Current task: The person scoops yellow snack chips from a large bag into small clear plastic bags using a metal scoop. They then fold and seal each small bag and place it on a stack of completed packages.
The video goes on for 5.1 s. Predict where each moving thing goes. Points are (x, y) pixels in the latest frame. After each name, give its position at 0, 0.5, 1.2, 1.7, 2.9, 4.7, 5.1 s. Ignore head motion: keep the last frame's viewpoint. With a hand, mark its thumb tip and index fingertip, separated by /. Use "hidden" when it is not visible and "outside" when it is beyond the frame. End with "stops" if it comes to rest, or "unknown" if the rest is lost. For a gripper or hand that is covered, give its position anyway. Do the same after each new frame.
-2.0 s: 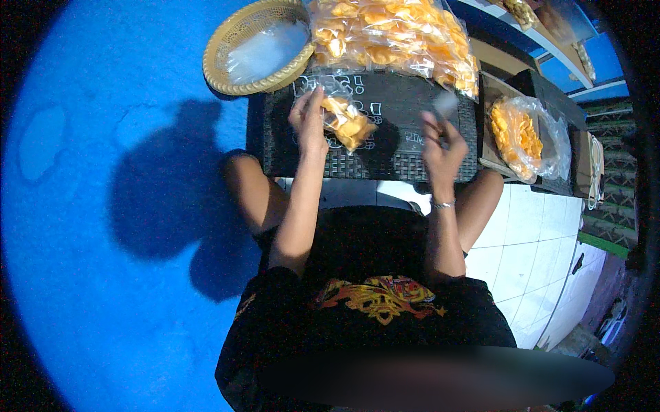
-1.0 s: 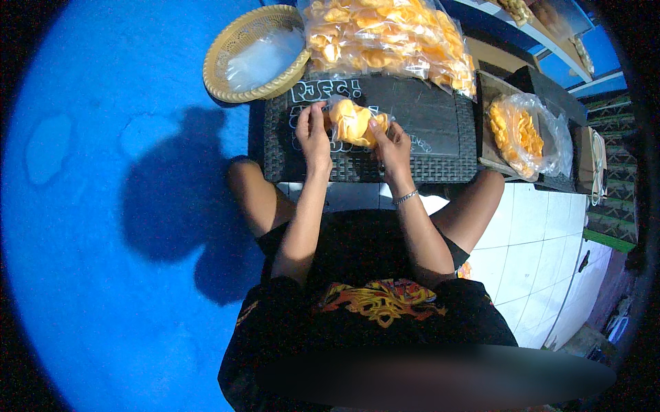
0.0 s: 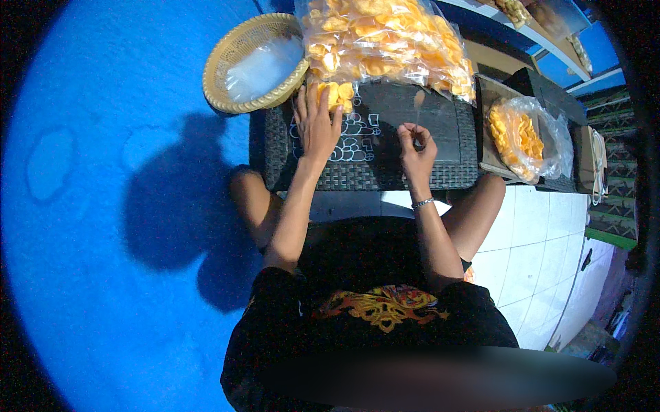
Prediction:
metal spoon-tipped tongs: (418, 117) (430, 118) (504, 151) (492, 148) (479, 125) (449, 129) (445, 124)
small clear plastic bag: hidden hidden hidden hidden hidden (383, 147) (379, 165)
left hand: (340, 108)/(322, 90) (347, 113)/(325, 88) (253, 69)/(240, 69) (259, 78)/(248, 78) (241, 72)/(225, 64) (377, 156)/(377, 148) (383, 163)/(389, 160)
right hand: (400, 128)/(405, 127) (412, 129)/(413, 134) (480, 129)/(476, 132) (469, 129)/(465, 135) (459, 128)/(458, 137) (396, 150)/(406, 139) (405, 141)/(416, 132)

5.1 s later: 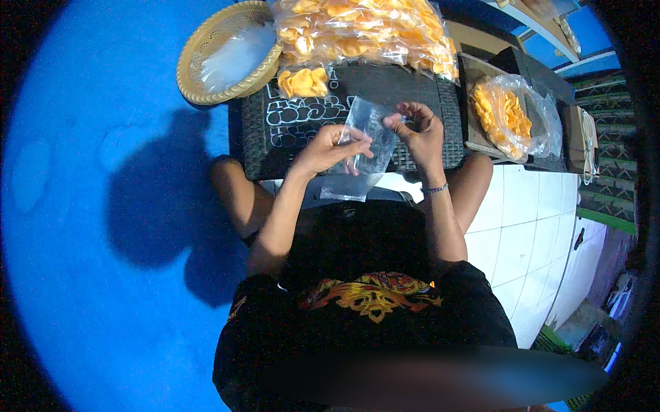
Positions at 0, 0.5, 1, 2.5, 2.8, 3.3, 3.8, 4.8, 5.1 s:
metal spoon-tipped tongs: (427, 103) (410, 106) (452, 126) (415, 153) (397, 161) (383, 165) (397, 153) (401, 144) (393, 153)
small clear plastic bag: (360, 147) (356, 150) (367, 110) (362, 145) (363, 150) (366, 145) (368, 141) (363, 148) (369, 140)
left hand: (364, 145)/(370, 142) (354, 135)/(354, 130) (366, 85)/(371, 79) (377, 136)/(379, 128) (378, 144)/(382, 136) (378, 134)/(379, 128) (363, 140)/(369, 134) (363, 147)/(365, 132) (367, 134)/(372, 137)
right hand: (386, 122)/(397, 112) (414, 123)/(409, 120) (447, 148)/(459, 124) (439, 175)/(443, 146) (421, 179)/(423, 152) (421, 180)/(409, 167) (436, 165)/(424, 150) (449, 155)/(436, 144) (431, 165)/(420, 150)

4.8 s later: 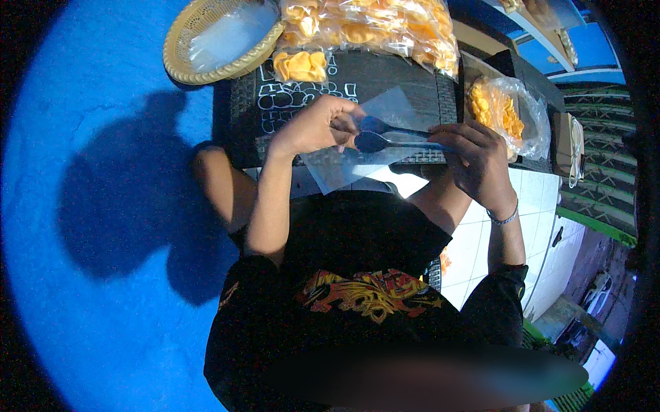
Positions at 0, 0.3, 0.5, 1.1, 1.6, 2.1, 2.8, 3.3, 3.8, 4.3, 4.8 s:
metal spoon-tipped tongs: (404, 138) (396, 147) (387, 162) (392, 146) (380, 165) (408, 149) (438, 127) (425, 138) (424, 138) (420, 139) (410, 150)
small clear plastic bag: (363, 139) (370, 131) (371, 132) (372, 140) (370, 139) (360, 141) (370, 125) (386, 125) (389, 137) (404, 138) (398, 150)
left hand: (363, 138)/(366, 123) (369, 125)/(372, 128) (368, 120)/(371, 125) (364, 148)/(377, 128) (372, 129)/(377, 133) (367, 130)/(372, 131) (365, 132)/(362, 127) (373, 130)/(376, 120) (377, 137)/(388, 121) (397, 159)/(405, 128) (392, 164)/(397, 124)
right hand: (452, 153)/(441, 141) (434, 162)/(425, 146) (429, 168)/(417, 156) (429, 163)/(419, 146) (418, 166)/(404, 157) (447, 165)/(432, 145) (455, 142)/(456, 139) (449, 148)/(454, 144) (435, 144)/(438, 133) (429, 147)/(435, 115) (421, 161)/(422, 134)

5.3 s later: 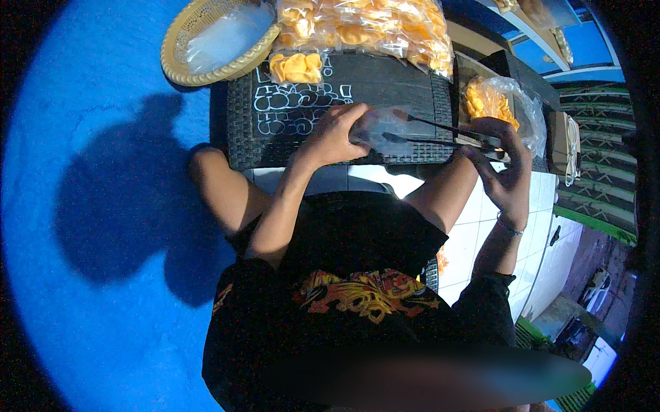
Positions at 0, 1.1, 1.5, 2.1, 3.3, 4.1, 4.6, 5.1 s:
metal spoon-tipped tongs: (441, 134) (479, 158) (478, 162) (480, 158) (434, 129) (430, 151) (404, 186) (402, 193)
small clear plastic bag: (382, 131) (421, 135) (423, 141) (422, 137) (386, 143) (387, 138) (378, 146) (378, 150)
left hand: (366, 147)/(369, 113) (388, 206)/(347, 122) (404, 236)/(400, 206) (368, 114)/(370, 110) (376, 163)/(373, 115) (374, 156)/(367, 117) (368, 173)/(370, 132) (373, 174)/(373, 134)
right hand: (469, 149)/(477, 127) (448, 143)/(458, 144) (448, 149)/(456, 150) (447, 147)/(457, 147) (408, 142)/(411, 140) (407, 167)/(413, 153) (416, 189)/(402, 155) (411, 193)/(405, 168)

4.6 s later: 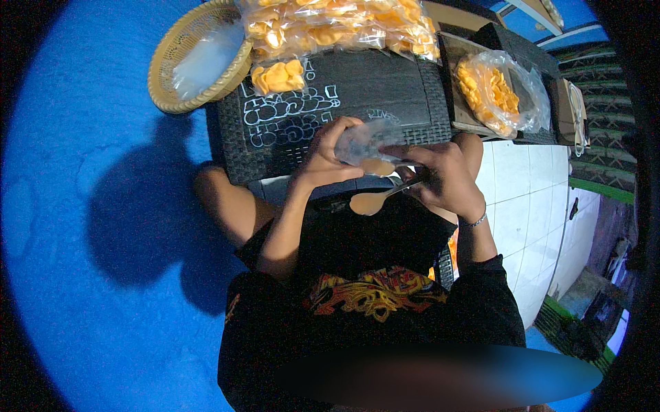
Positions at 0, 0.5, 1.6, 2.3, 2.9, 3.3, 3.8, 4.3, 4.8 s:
metal spoon-tipped tongs: (398, 181) (396, 189) (502, 90) (494, 95) (524, 108) (453, 110) (405, 121) (374, 166) (425, 139)
small clear plastic bag: (368, 143) (368, 148) (339, 120) (346, 123) (360, 131) (356, 122) (358, 128) (359, 131) (384, 99)
small portion of yellow chips: hidden hidden hidden hidden (504, 93) (411, 97) (367, 121) (356, 109) (346, 98)
left hand: (364, 171)/(360, 130) (368, 172)/(362, 132) (356, 153)/(347, 117) (359, 161)/(346, 117) (363, 153)/(344, 112) (361, 141)/(332, 112) (364, 146)/(340, 114) (370, 153)/(351, 116) (323, 123)/(349, 112)
right hand: (412, 183)/(391, 150) (405, 187)/(396, 162) (498, 92)/(505, 97) (490, 101)/(494, 99) (532, 118)/(537, 115) (491, 142)/(483, 115) (448, 162)/(428, 120) (402, 171)/(395, 134) (432, 144)/(417, 122)

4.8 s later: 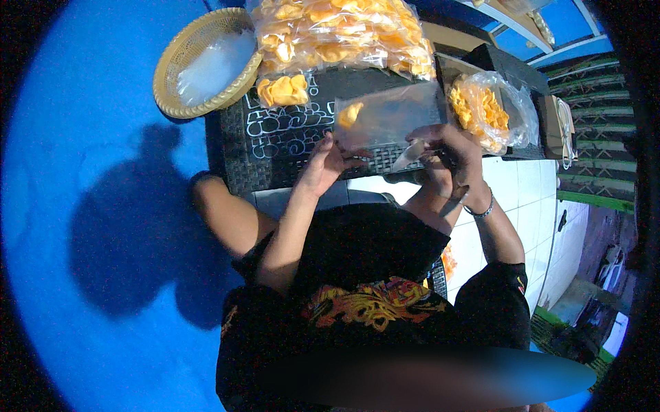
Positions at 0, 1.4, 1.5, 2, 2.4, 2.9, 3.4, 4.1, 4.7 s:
metal spoon-tipped tongs: (425, 154) (513, 121) (508, 121) (486, 115) (495, 118) (510, 130) (459, 131) (434, 116) (401, 121)
small clear plastic bag: (387, 116) (366, 125) (360, 123) (345, 140) (354, 139) (365, 129) (368, 121) (372, 120) (378, 146)
small portion of yellow chips: (351, 114) (329, 138) (325, 139) (325, 146) (330, 141) (332, 134) (331, 131) (328, 133) (363, 180)
curled yellow chip: hidden hidden hidden hidden (496, 109) (494, 106) (422, 110) (347, 134) (370, 158)
left hand: (326, 138)/(350, 128) (328, 139)/(335, 126) (313, 138)/(332, 129) (309, 142)/(329, 129) (316, 135)/(333, 128) (322, 135)/(326, 119) (325, 133)/(320, 119) (323, 133)/(322, 119) (372, 174)/(367, 146)
right hand: (431, 159)/(418, 138) (506, 120)/(517, 129) (503, 120)/(509, 125) (482, 116)/(487, 116) (495, 123)/(498, 126) (516, 141)/(518, 143) (475, 150)/(477, 142) (437, 150)/(446, 114) (413, 139)/(413, 115)

